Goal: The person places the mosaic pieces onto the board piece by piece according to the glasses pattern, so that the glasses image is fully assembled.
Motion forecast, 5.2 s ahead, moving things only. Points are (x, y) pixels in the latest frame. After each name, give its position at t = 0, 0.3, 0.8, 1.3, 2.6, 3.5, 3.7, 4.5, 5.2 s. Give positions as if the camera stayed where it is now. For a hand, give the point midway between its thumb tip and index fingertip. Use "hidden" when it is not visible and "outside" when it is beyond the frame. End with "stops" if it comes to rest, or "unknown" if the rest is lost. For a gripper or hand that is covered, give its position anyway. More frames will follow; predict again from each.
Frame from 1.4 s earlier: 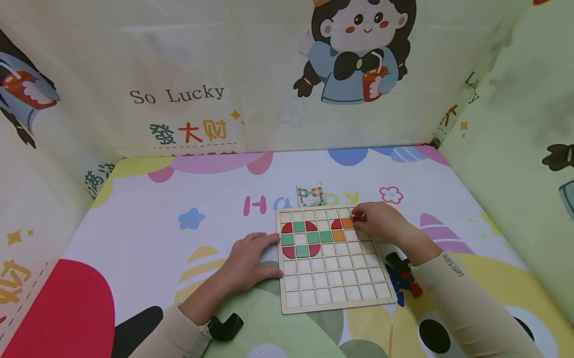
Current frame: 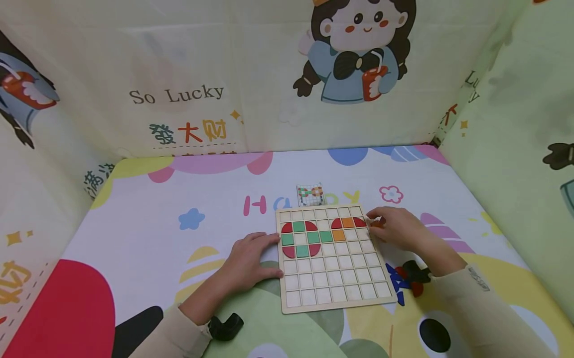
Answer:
orange square tile: (377, 225) (377, 227) (377, 227) (378, 225) (371, 227) (364, 232) stops
right hand: (369, 226) (375, 232) (376, 231) (378, 227) (372, 229) (365, 234) (365, 235) (363, 234) (385, 234)

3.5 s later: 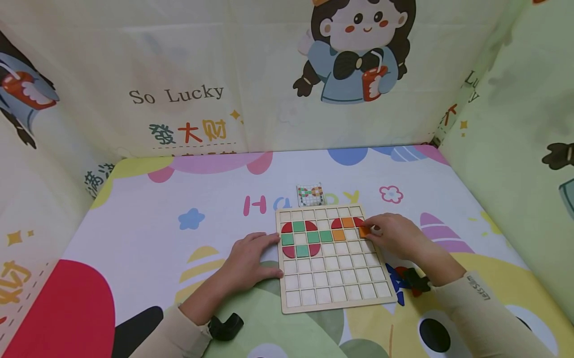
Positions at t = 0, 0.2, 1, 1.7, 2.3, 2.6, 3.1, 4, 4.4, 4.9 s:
red quarter-circle tile: (402, 272) (402, 272) (402, 272) (402, 272) (402, 272) (402, 272) (401, 269) (395, 261) (392, 258) (390, 252)
right hand: (365, 234) (365, 235) (363, 234) (385, 234) (399, 255) (402, 265) (400, 267) (399, 266) (394, 263) (389, 255)

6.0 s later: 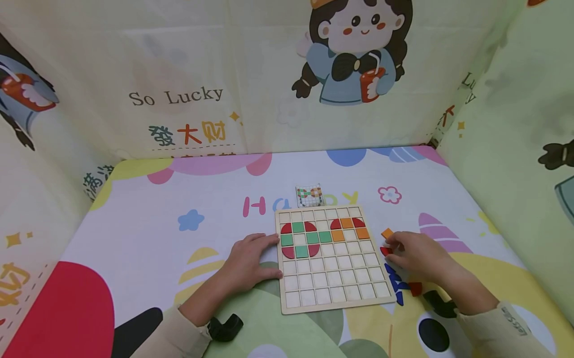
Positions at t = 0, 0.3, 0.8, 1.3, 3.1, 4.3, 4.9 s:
red quarter-circle tile: (386, 251) (386, 250) (376, 247) (357, 248) (341, 247) stops
right hand: (387, 257) (389, 257) (378, 253) (360, 252) (345, 251) (377, 246) (403, 254)

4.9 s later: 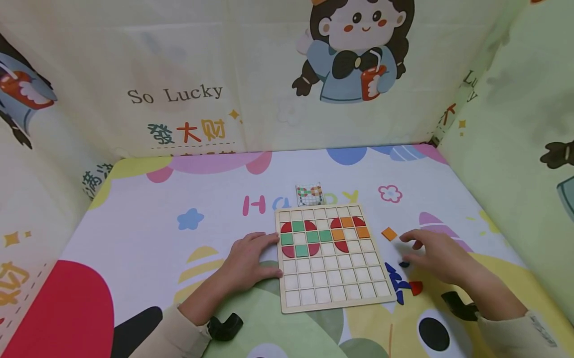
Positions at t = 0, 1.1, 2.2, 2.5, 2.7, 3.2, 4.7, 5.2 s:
red quarter-circle tile: (416, 287) (413, 276) (394, 252) (384, 247) (378, 245) (369, 244) stops
right hand: (403, 254) (415, 277) (395, 258) (385, 253) (378, 250) (369, 250) (372, 242) (390, 237)

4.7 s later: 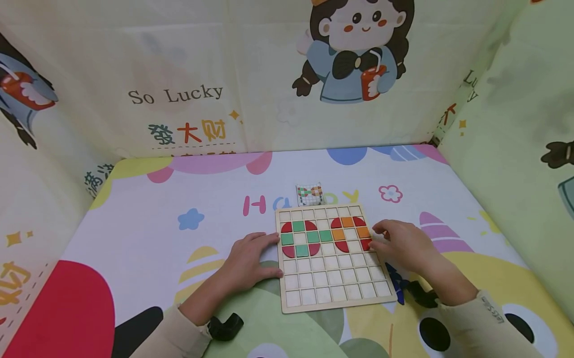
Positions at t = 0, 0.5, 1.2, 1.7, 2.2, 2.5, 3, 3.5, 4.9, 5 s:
orange square tile: hidden (389, 234) (387, 233) (379, 234) (363, 239) (357, 244) stops
right hand: (373, 242) (390, 237) (388, 238) (380, 239) (364, 244) (358, 249) (356, 252) (355, 250) (365, 239) (369, 238)

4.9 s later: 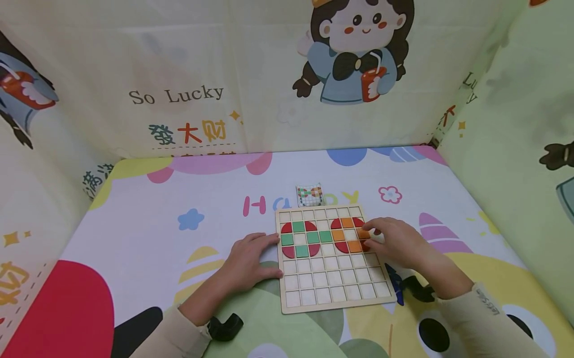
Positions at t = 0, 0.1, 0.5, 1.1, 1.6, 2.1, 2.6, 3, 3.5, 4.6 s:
small dark blue tile: hidden hidden hidden (393, 249) (391, 246) (389, 244) (384, 241) (382, 240) (382, 241) (379, 245)
right hand: (365, 240) (369, 239) (384, 243) (392, 252) (391, 251) (389, 249) (390, 248) (386, 245) (380, 246) (378, 252)

